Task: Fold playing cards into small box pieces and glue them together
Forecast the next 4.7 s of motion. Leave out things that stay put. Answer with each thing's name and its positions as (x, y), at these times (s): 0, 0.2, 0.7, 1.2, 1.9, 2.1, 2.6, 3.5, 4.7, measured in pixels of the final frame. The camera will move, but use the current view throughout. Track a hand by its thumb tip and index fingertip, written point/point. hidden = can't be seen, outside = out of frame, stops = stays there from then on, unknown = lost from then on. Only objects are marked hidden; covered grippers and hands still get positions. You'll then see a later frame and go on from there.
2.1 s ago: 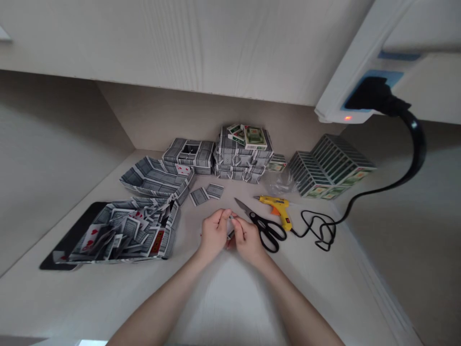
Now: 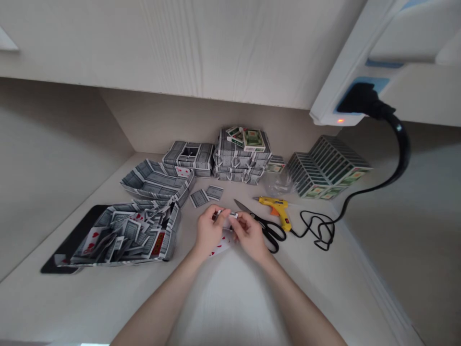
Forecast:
left hand: (227, 212)/(225, 215) (226, 212)/(229, 213) (231, 220)/(236, 212) (232, 221)/(236, 217) (233, 222)/(240, 213) (231, 217)/(235, 213) (231, 221)/(235, 216) (228, 221)/(231, 209) (230, 220)/(234, 217)
right hand: (233, 221)/(232, 223) (238, 215)/(235, 220) (240, 219)/(236, 216) (239, 221)/(235, 219) (247, 217)/(240, 216) (246, 216)/(240, 215) (241, 218)/(238, 214) (237, 220)/(230, 217) (241, 218)/(236, 215)

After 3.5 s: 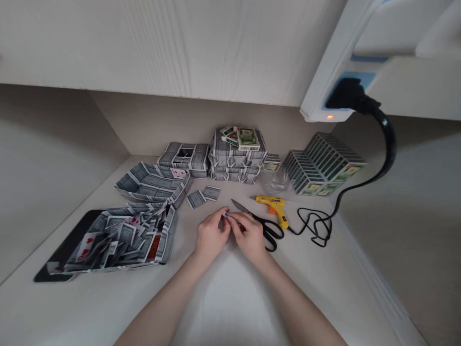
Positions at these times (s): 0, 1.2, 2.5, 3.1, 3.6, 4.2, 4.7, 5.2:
left hand: (225, 222)/(228, 210) (227, 221)/(230, 218) stops
right hand: (233, 220)/(227, 217) (238, 218)/(232, 215) (237, 216)/(238, 210) (237, 218)/(234, 217) (234, 220)/(235, 211) (235, 225)/(233, 215) (236, 219)/(231, 215) (238, 221)/(229, 219)

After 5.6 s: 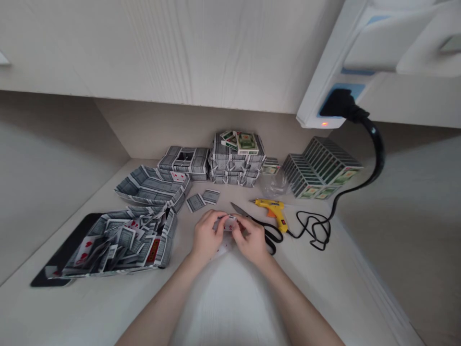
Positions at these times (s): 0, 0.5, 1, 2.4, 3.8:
right hand: (235, 225)/(229, 217) (243, 212)/(242, 215) (237, 218)/(236, 215) stops

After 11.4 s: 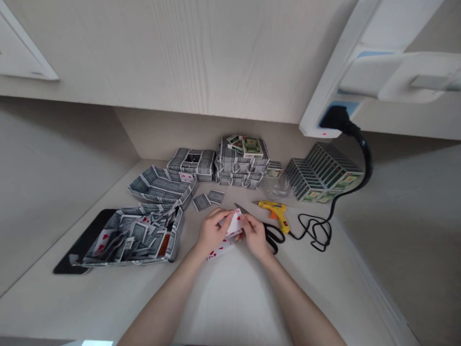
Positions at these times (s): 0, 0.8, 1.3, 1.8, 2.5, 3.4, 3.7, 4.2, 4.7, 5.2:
folded red-heart playing card: (234, 224) (235, 224) (237, 221) (234, 225) (241, 218) (248, 215) (244, 216) (242, 219) (237, 220) (244, 214)
folded red-heart playing card: hidden hidden hidden hidden (226, 211) (235, 226) (234, 226) (233, 226) (231, 225) (240, 219)
left hand: (231, 218)/(236, 214) (230, 216)/(231, 214) (229, 216)/(230, 208) (229, 216)/(232, 214) (217, 209)/(216, 205) (245, 238)/(240, 231) (237, 232)/(237, 231) (235, 232)/(236, 231) (233, 233)/(233, 232) (242, 230)/(237, 231)
right hand: (242, 217)/(236, 223) (241, 219)/(241, 219) (244, 215)/(245, 216) (238, 219)/(239, 225) (249, 211)/(245, 212) (253, 209)/(244, 207) (248, 212)/(243, 207) (244, 215)/(240, 207) (239, 217)/(236, 211) (242, 215)/(247, 204)

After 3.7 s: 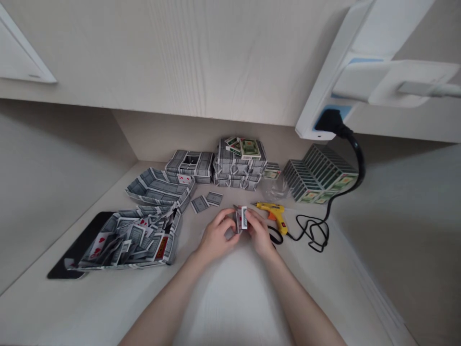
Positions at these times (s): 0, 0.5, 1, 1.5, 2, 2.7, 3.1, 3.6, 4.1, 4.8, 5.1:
folded red-heart playing card: (232, 228) (231, 228) (229, 227) (238, 221) (235, 220) (236, 218) (233, 219) (233, 218) (233, 220) (231, 221) (233, 215)
left hand: (236, 234)/(235, 234) (233, 234)/(235, 233) (232, 236)/(231, 234) (240, 232)/(235, 233) (232, 216)/(239, 220) (239, 230)/(235, 209) (235, 227)/(236, 208) (233, 227)/(235, 207) (234, 229)/(235, 209) (233, 228)/(235, 211) (236, 225)/(230, 208)
right hand: (247, 214)/(241, 209) (242, 217)/(238, 209) (237, 219)/(235, 213) (240, 217)/(245, 206) (230, 230)/(240, 207) (243, 222)/(248, 199) (242, 217)/(238, 208) (242, 216)/(237, 215) (241, 216)/(237, 216) (236, 225)/(232, 218) (239, 218)/(239, 223)

